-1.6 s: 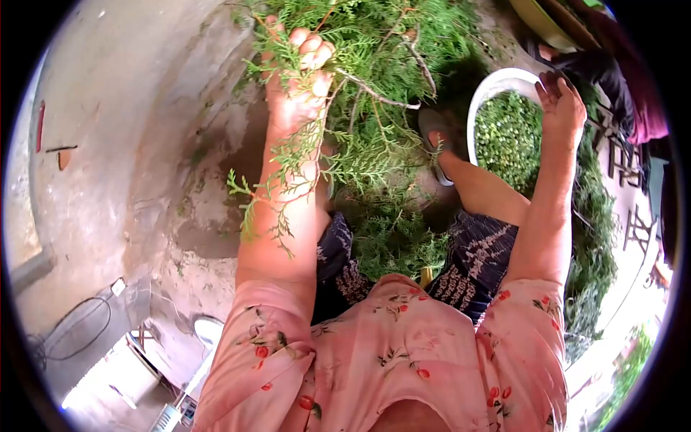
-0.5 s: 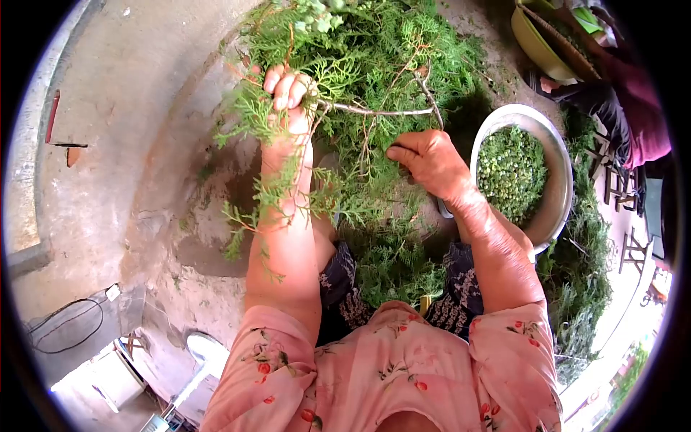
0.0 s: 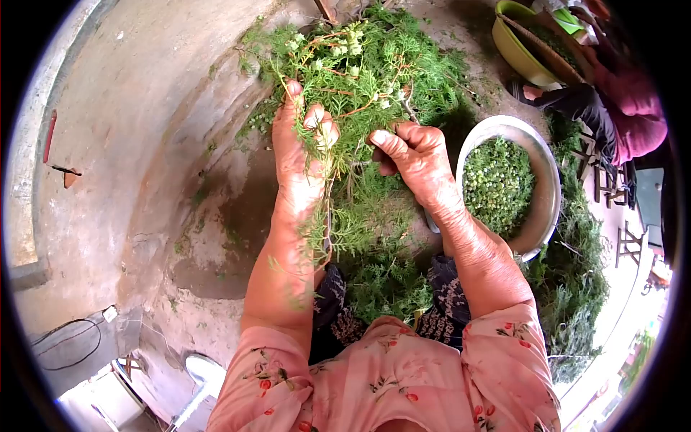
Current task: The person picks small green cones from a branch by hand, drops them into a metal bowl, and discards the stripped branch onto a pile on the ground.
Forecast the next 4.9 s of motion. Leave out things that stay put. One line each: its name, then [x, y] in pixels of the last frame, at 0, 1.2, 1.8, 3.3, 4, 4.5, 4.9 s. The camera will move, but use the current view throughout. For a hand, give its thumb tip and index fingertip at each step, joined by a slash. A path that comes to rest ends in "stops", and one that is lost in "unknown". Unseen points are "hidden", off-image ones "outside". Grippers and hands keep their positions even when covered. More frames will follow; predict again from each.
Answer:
green cypress branch with cones: [335, 113] [361, 110] [372, 106] [333, 114] [383, 123] [359, 125] [370, 128]
left hand: [287, 90]/[300, 95] [361, 101]/[360, 103] [367, 110]/[364, 109] [297, 85]/[309, 114] [376, 104]/[377, 132] [343, 88]/[354, 122] [356, 93]/[364, 111]
right hand: [373, 143]/[378, 146] [377, 136]/[385, 126] [372, 143]/[382, 147] [416, 125]/[409, 130] [395, 117]/[397, 119] [412, 131]/[409, 126] [518, 135]/[524, 123]

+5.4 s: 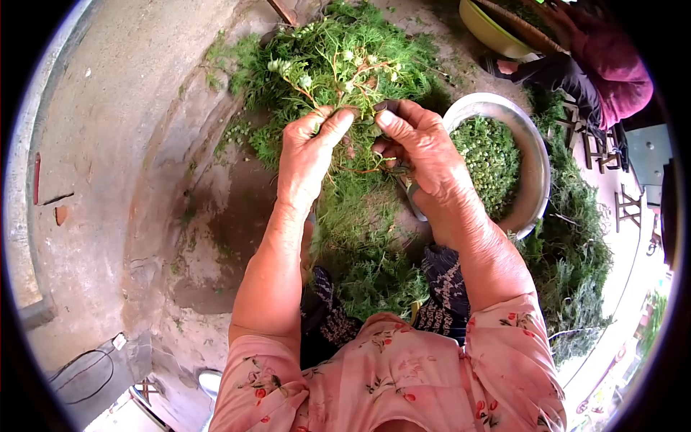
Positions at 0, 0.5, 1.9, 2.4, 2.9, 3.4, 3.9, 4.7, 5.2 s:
green cypress branch with cones: [345, 119] [333, 115] [345, 123] [358, 134] [351, 130] [366, 168] [340, 123] [338, 125] [331, 129]
left hand: [347, 111]/[354, 115] [346, 117]/[348, 118] [351, 129]/[356, 133] [361, 141]/[362, 146] [343, 128]/[346, 132] [378, 171]/[357, 165] [332, 137]/[332, 132] [341, 115]/[333, 140] [302, 110]/[320, 118]
right hand: [380, 114]/[375, 117] [344, 145]/[350, 131] [409, 76]/[394, 76] [433, 62]/[424, 80] [515, 100]/[516, 95] [379, 136]/[375, 103] [356, 152]/[367, 151] [338, 167]/[348, 172] [370, 143]/[364, 157]

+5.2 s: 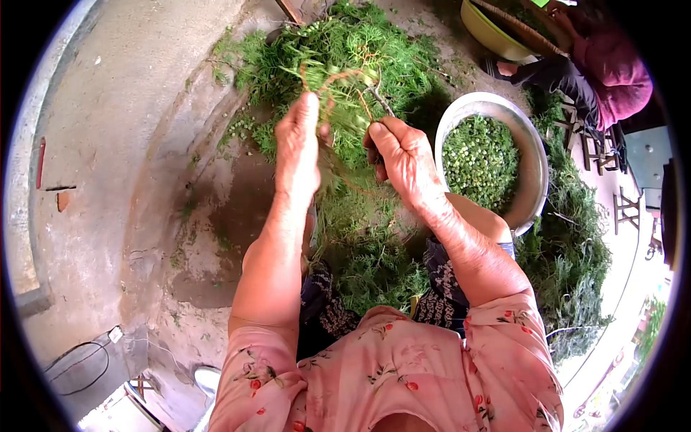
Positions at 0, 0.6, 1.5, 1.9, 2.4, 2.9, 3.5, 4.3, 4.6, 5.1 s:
green cypress branch with cones: [337, 113] [346, 218] [345, 294] [383, 306] [392, 296] [397, 255] [371, 241] [369, 239] [370, 241] [340, 223]
left hand: [311, 94]/[327, 104] [334, 232]/[341, 229] [302, 284]/[317, 267] [370, 302]/[374, 285] [397, 280]/[395, 271] [341, 242]/[350, 221] [380, 236]/[393, 243] [374, 231]/[380, 240] [364, 228]/[368, 239] [298, 225]/[310, 237]
right hand: [374, 127]/[368, 141] [347, 258]/[348, 259] [475, 330]/[464, 332] [548, 208]/[548, 197] [422, 300]/[418, 288] [443, 263]/[426, 271] [395, 278]/[384, 288] [381, 292]/[371, 285] [379, 296]/[372, 298] [530, 198]/[508, 192]

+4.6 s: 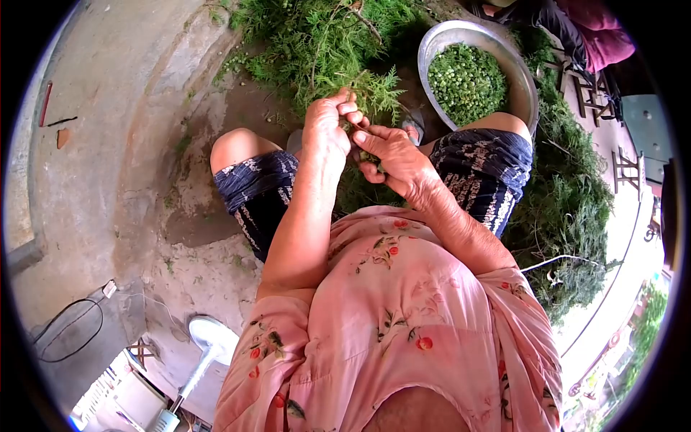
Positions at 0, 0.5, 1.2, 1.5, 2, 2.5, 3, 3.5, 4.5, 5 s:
green cypress branch with cones: [345, 86] [316, 71] [326, 65] [325, 67] [359, 76] [380, 98] [373, 105] [371, 109] [342, 97] [301, 65]
left hand: [341, 84]/[345, 94] [278, 74]/[288, 81] [332, 85]/[342, 91] [370, 101]/[371, 110] [382, 117]/[376, 110] [381, 112]/[371, 98] [365, 98]/[368, 101] [359, 98]/[370, 111] [331, 89]/[335, 84] [265, 64]/[276, 75]
right hand: [357, 138]/[351, 145] [508, 75]/[486, 75] [528, 94]/[538, 85] [425, 70]/[419, 70] [403, 82]/[396, 79] [395, 104]/[390, 93] [381, 107]/[379, 109] [387, 135]/[373, 103] [374, 141]/[367, 155] [465, 92]/[457, 105]

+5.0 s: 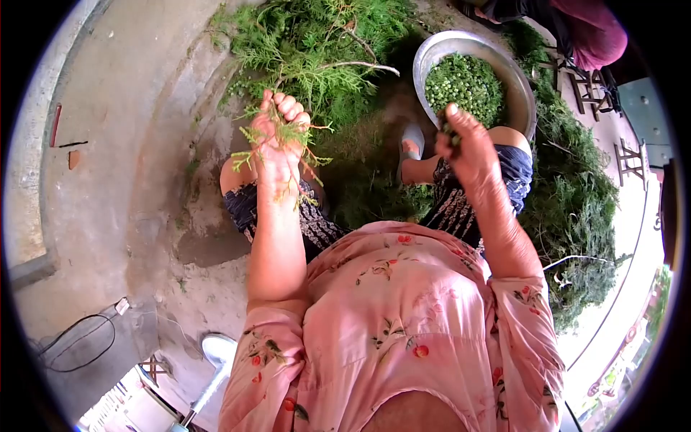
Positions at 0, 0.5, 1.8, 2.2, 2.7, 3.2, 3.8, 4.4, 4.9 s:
green cypress branch with cones: [297, 92] [319, 96] [316, 91] [327, 93] [317, 88] [329, 91] [335, 98] [309, 96] [327, 90]
left hand: [263, 92]/[274, 103] [292, 104]/[306, 123] [331, 114]/[338, 115] [329, 108]/[344, 110] [328, 110]/[339, 113] [334, 108]/[353, 131] [346, 116]/[345, 119] [302, 108]/[309, 123] [340, 110]/[347, 126]
right hand: [453, 105]/[447, 118] [527, 84]/[521, 81] [353, 153]/[358, 153] [370, 175]/[375, 175] [384, 133]/[381, 134] [372, 107]/[370, 99] [370, 135]/[371, 139] [492, 83]/[510, 63] [493, 83]/[488, 81]

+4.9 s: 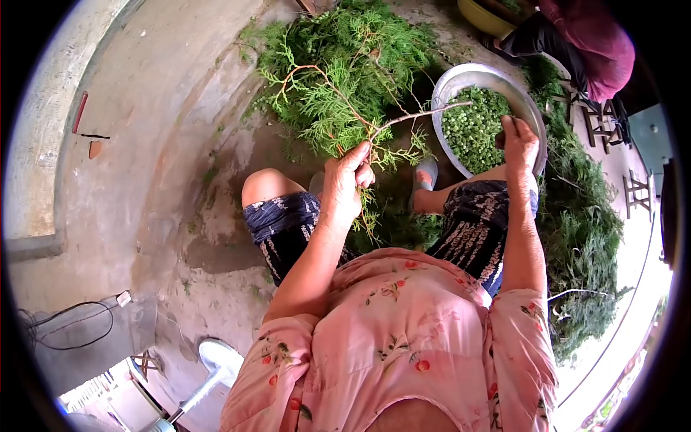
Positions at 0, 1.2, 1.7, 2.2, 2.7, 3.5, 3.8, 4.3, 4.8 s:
green cypress branch with cones: [351, 121] [393, 152] [384, 137] [380, 135] [335, 122] [320, 126] [326, 110] [474, 134] [599, 219]
left hand: [361, 141]/[367, 157] [390, 155]/[388, 147] [390, 138]/[390, 140] [388, 134]/[387, 135] [327, 104]/[328, 107] [299, 107]/[305, 106] [327, 112]/[336, 107] [362, 135]/[377, 135] [355, 141]/[366, 139]
right hand: [505, 121]/[501, 119] [407, 154]/[401, 151] [389, 163]/[385, 160] [400, 174]/[396, 168] [409, 203]/[407, 216] [478, 117]/[481, 104] [363, 167]/[373, 146] [497, 134]/[484, 137] [600, 228]/[597, 225]

